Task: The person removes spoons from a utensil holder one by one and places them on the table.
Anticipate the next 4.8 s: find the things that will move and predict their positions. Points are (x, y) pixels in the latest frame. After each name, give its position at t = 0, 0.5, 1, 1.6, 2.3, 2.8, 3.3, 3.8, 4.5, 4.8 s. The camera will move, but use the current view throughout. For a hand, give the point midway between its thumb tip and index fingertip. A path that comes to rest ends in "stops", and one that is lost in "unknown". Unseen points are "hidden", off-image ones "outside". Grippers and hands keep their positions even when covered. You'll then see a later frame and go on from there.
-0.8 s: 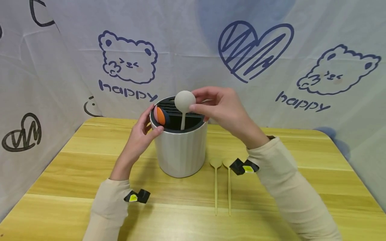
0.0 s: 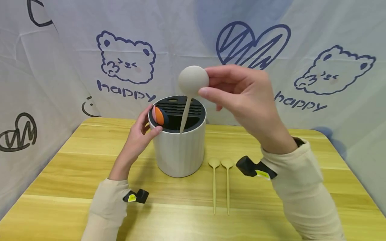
light gray spoon: (189, 100) (192, 119) (193, 133) (198, 146) (206, 163) (214, 171) (220, 176) (231, 181) (240, 182) (241, 183)
right hand: (199, 89) (201, 96) (198, 111) (203, 120) (208, 134) (213, 143) (219, 149) (229, 154) (236, 157) (237, 158)

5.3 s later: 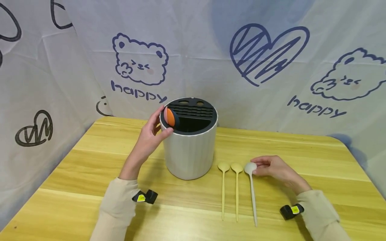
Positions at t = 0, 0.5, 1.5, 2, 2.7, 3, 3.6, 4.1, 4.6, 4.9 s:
right hand: (247, 164) (246, 165) (249, 166) (253, 160) (238, 140) (227, 132) (211, 113) (187, 113) (176, 116) (175, 116)

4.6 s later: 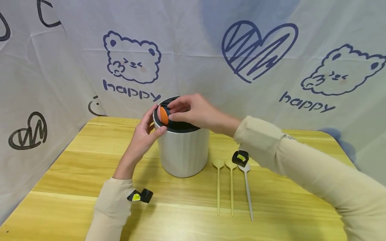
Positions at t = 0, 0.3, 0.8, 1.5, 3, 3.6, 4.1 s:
dark blue spoon: (169, 114) (168, 114) (169, 113) (171, 111) (191, 74) (196, 98) (196, 119)
right hand: (169, 114) (169, 114) (170, 117) (175, 109) (201, 56) (204, 77) (201, 99)

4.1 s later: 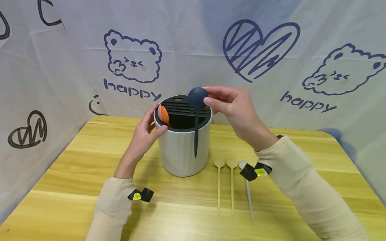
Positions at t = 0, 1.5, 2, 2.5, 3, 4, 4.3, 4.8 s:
dark blue spoon: (197, 118) (207, 152) (214, 164) (227, 173) (234, 175) (253, 177) (257, 179) (261, 182)
right hand: (202, 98) (211, 128) (216, 138) (226, 147) (231, 148) (247, 152) (252, 154) (255, 158)

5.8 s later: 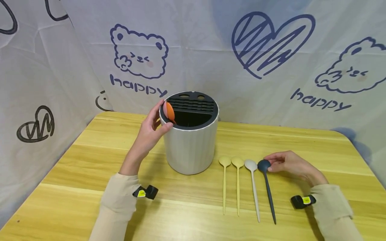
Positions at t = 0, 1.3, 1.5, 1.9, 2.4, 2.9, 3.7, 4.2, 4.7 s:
orange spoon: (170, 112) (170, 112) (170, 112) (170, 112) (170, 112) (170, 112) (172, 111) (176, 108) (184, 103)
right hand: (260, 162) (261, 148) (255, 144) (235, 140) (206, 105) (180, 107) (176, 111) (181, 107) (190, 97)

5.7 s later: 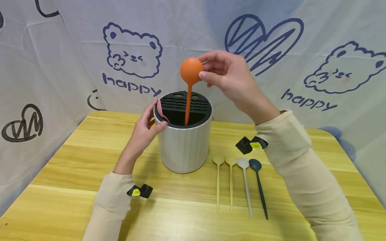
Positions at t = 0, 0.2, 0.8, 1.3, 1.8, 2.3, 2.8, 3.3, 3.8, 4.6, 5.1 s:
orange spoon: (190, 88) (192, 86) (207, 75) (209, 89) (215, 116) (217, 136) (223, 156) (226, 167) (234, 172) (250, 175) (262, 180)
right hand: (197, 73) (199, 69) (218, 51) (218, 65) (219, 94) (219, 114) (222, 131) (226, 141) (232, 145) (244, 149) (255, 153)

